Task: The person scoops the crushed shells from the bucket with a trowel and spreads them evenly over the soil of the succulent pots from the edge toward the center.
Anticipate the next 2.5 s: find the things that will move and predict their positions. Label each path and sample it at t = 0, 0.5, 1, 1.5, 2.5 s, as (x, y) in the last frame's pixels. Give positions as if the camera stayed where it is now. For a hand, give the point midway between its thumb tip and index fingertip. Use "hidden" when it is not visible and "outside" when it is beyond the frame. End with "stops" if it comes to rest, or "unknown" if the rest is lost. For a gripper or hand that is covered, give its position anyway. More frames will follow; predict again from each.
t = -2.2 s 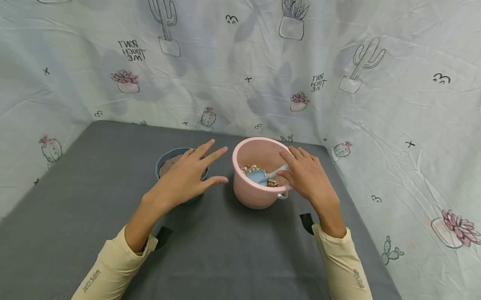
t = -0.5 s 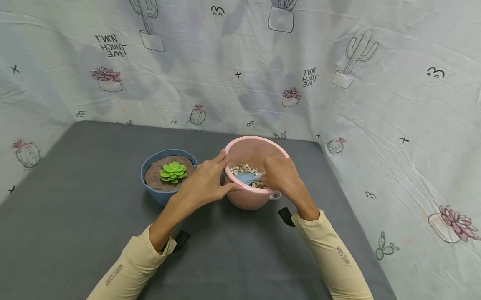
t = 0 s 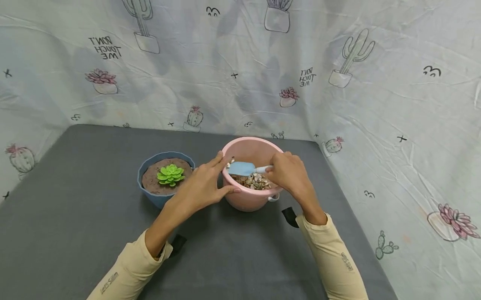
light blue trowel: (252, 169) (264, 163) (254, 173) (254, 168) (260, 160)
left hand: (231, 173) (230, 173) (230, 173) (231, 173) (210, 168)
right hand: (269, 174) (276, 165) (265, 172) (270, 170) (281, 160)

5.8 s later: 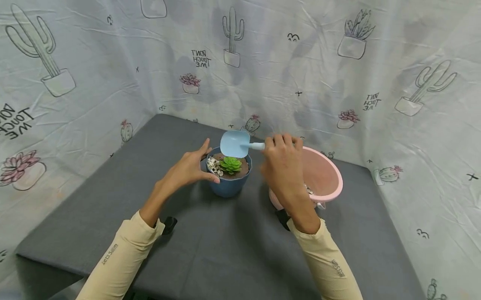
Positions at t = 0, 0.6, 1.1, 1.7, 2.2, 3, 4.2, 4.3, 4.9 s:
light blue trowel: (247, 145) (319, 155) (319, 171) (310, 177) (302, 182) (319, 167) (315, 160) (312, 157) (273, 149)
left hand: (211, 159) (241, 158) (286, 170) (286, 174) (287, 173) (287, 173) (282, 172) (277, 171) (230, 156)
right hand: (267, 149) (343, 161) (336, 171) (319, 176) (316, 184) (337, 170) (335, 163) (331, 161) (291, 151)

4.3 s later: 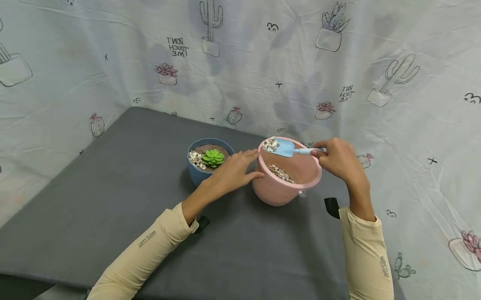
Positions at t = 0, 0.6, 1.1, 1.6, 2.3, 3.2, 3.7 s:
light blue trowel: (292, 149) (255, 142) (229, 145) (222, 144) (216, 142) (218, 138) (220, 134)
left hand: (260, 164) (211, 150) (191, 155) (194, 158) stops
right hand: (311, 152) (273, 143) (245, 143) (236, 144) (231, 139) (234, 137) (236, 131)

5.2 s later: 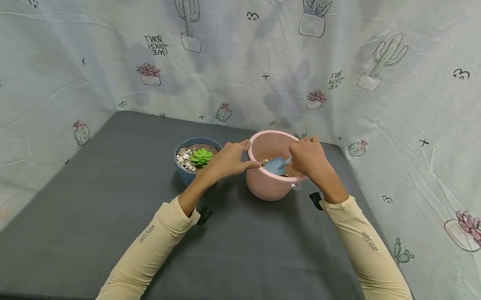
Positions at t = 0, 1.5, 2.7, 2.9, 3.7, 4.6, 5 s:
light blue trowel: (283, 164) (281, 155) (264, 138) (250, 134) (212, 142) (206, 136) (202, 133)
left hand: (255, 153) (253, 157) (233, 147) (210, 142) (181, 157) stops
right hand: (295, 161) (298, 157) (282, 138) (269, 135) (225, 140) (220, 131) (216, 126)

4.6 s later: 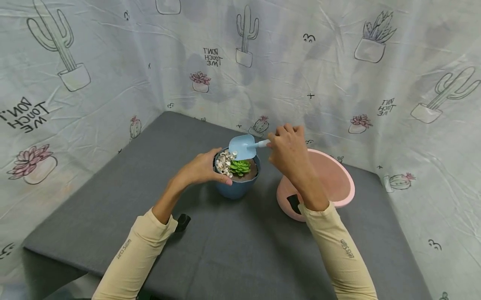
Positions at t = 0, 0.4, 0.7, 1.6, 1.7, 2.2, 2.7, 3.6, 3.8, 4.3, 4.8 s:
light blue trowel: (253, 146) (250, 143) (251, 141) (298, 143) (315, 146) (335, 173) (328, 178) (319, 179) (325, 177) (337, 171) (312, 154)
left hand: (224, 164) (223, 164) (225, 169) (239, 169) (252, 165) (304, 177) (303, 181) (304, 180) (303, 180) (302, 176) (251, 151)
right hand: (267, 142) (264, 138) (266, 137) (320, 142) (337, 146) (348, 171) (338, 177) (336, 182) (343, 178) (358, 173) (332, 156)

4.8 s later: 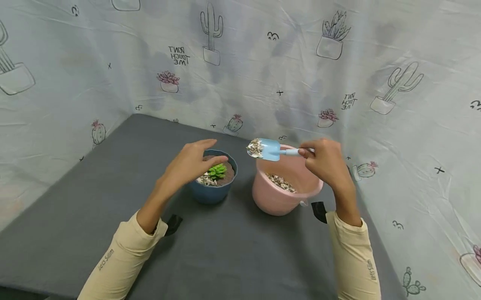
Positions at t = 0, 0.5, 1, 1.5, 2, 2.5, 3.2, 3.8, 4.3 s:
light blue trowel: (279, 151) (238, 152) (225, 155) (223, 152) (221, 147) (222, 141) (259, 138) (301, 166) (289, 177)
left hand: (219, 150) (198, 167) (198, 168) (198, 168) (198, 168) (197, 168) (200, 173) (251, 163) (268, 180)
right hand: (298, 151) (256, 148) (237, 151) (237, 150) (236, 142) (237, 135) (279, 136) (317, 163) (297, 173)

